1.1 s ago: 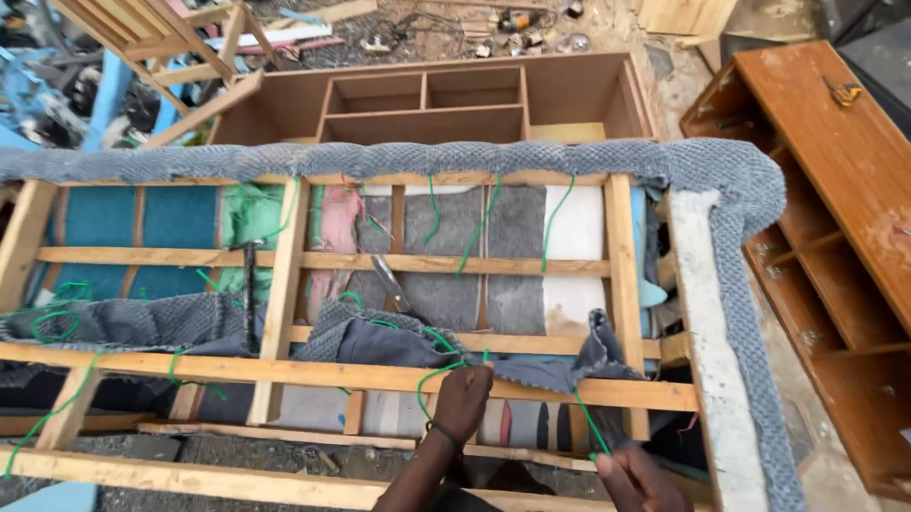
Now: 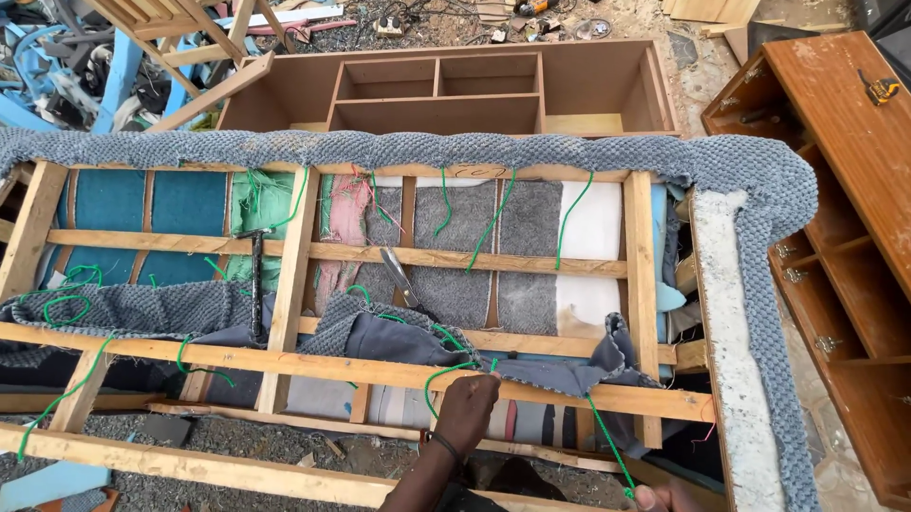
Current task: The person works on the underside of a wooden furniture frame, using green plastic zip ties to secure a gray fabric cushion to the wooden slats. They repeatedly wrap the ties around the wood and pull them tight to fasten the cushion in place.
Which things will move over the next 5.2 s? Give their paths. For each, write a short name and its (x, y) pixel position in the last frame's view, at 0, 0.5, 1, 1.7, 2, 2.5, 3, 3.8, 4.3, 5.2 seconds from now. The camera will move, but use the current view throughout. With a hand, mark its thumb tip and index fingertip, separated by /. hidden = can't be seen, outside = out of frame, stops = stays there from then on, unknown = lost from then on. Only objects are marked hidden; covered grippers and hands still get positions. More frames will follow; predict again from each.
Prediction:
green tie cord: hidden hidden (615, 442) (583, 410) (594, 414) (611, 440) (600, 407) (618, 373) stops
green tie cord: (492, 366) (487, 366) (486, 367) (486, 384) (480, 393) (479, 397) (495, 390) (460, 349) (541, 364) (520, 359)
looped green tie cord: (430, 381) (430, 381) (430, 381) (430, 381) (430, 381) (430, 381) (430, 381) (430, 381) (463, 350) (352, 333)
gray upholstery fabric: (413, 343) (413, 343) (413, 343) (413, 343) (413, 343) (413, 343) (413, 343) (373, 338) (394, 342) (364, 343)
left hand: (496, 376)/(474, 402) (490, 375)/(468, 404) (485, 381)/(476, 407) (498, 394)/(480, 402) (482, 415)/(462, 449) (476, 425)/(455, 461) (521, 407)/(497, 399) (449, 349)/(443, 353) (376, 321)/(373, 324) (381, 365)/(376, 400)

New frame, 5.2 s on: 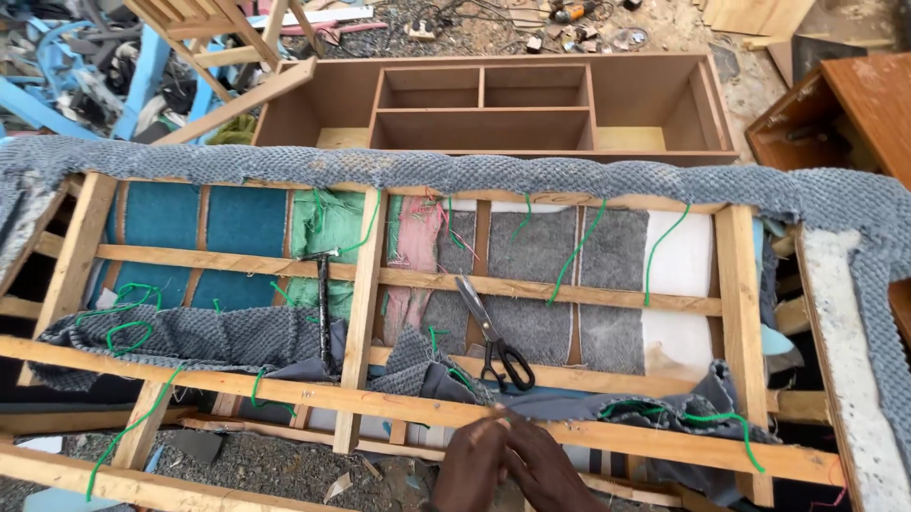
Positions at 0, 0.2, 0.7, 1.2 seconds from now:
looped green tie cord: (461, 380) (461, 380) (491, 431) (480, 432)
gray upholstery fabric: (477, 394) (474, 395) (456, 381) (456, 381)
left hand: (504, 422)/(503, 463) (510, 409)/(518, 451) (459, 409)/(446, 395) (349, 327)/(323, 322)
right hand: (500, 446)/(483, 423) (506, 444)/(492, 414) (532, 385)/(526, 381) (496, 424)/(494, 423)

